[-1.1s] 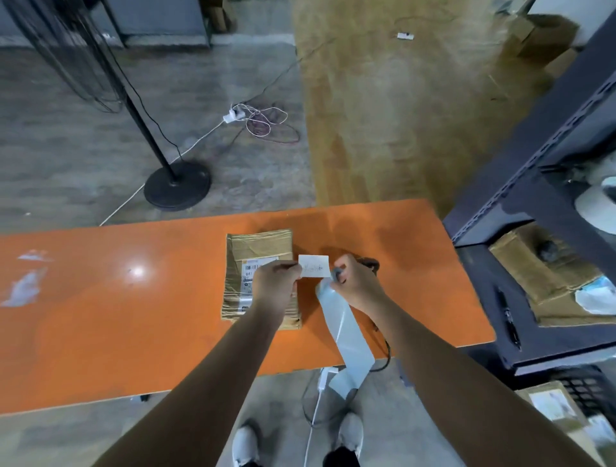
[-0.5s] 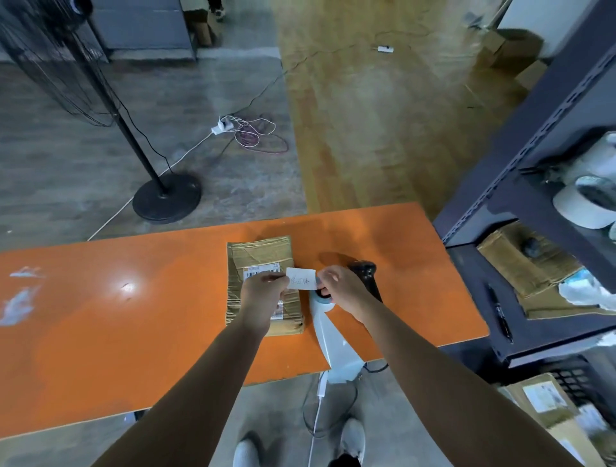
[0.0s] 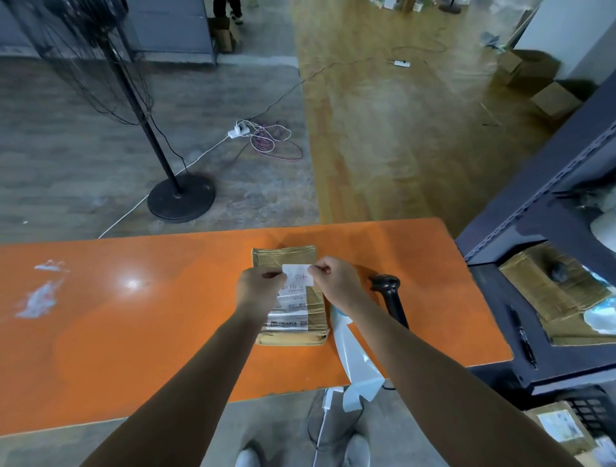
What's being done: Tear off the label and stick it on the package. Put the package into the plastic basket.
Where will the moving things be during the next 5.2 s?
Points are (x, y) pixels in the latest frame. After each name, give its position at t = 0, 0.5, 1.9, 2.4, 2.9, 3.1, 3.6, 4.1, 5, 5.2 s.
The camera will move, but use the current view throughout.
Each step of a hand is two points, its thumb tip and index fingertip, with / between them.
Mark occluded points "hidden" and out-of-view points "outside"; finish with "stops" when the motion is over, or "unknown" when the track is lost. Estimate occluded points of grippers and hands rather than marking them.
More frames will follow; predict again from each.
small white label: (297, 274) (285, 262) (284, 264) (288, 234) (361, 213) (396, 216) (486, 353) outside hidden hidden
brown cardboard package: (290, 297) (290, 297) (287, 292) (300, 265) (376, 250) (403, 254) (458, 400) outside hidden hidden
left hand: (280, 281)/(284, 287) (267, 262)/(270, 261) unknown
right hand: (310, 268)/(313, 277) (298, 255)/(303, 267) (305, 259)/(313, 266) (314, 246)/(313, 238) (392, 226)/(388, 219) (429, 229)/(426, 226) (514, 403)/(523, 395) outside unknown

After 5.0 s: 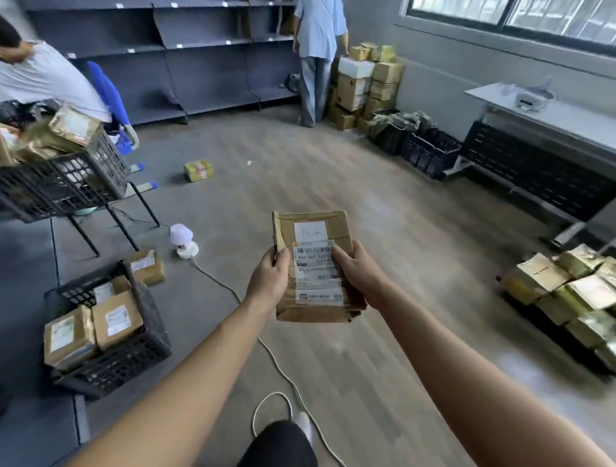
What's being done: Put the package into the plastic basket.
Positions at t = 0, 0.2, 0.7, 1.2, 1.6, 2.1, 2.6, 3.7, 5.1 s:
small white label: (311, 231) (315, 202) (254, 138) (174, 139) (132, 141) (39, 184) (35, 225) (67, 282) (67, 281)
brown cardboard package: (316, 266) (322, 231) (264, 155) (190, 150) (150, 148) (57, 192) (38, 237) (69, 291) (71, 285)
left hand: (284, 247)/(290, 248) (292, 213)/(300, 216) (243, 146)/(247, 150) (167, 148)/(173, 154) (142, 145)/(137, 154) (55, 202)/(49, 209) (46, 245)/(26, 249) (79, 304)/(66, 315) (79, 288)/(53, 299)
right hand: (326, 245)/(334, 246) (331, 213)/(338, 212) (267, 135)/(276, 138) (188, 137)/(182, 125) (147, 142)/(134, 135) (64, 185)/(53, 174) (50, 231)/(42, 227) (63, 279)/(69, 281) (65, 280)/(49, 278)

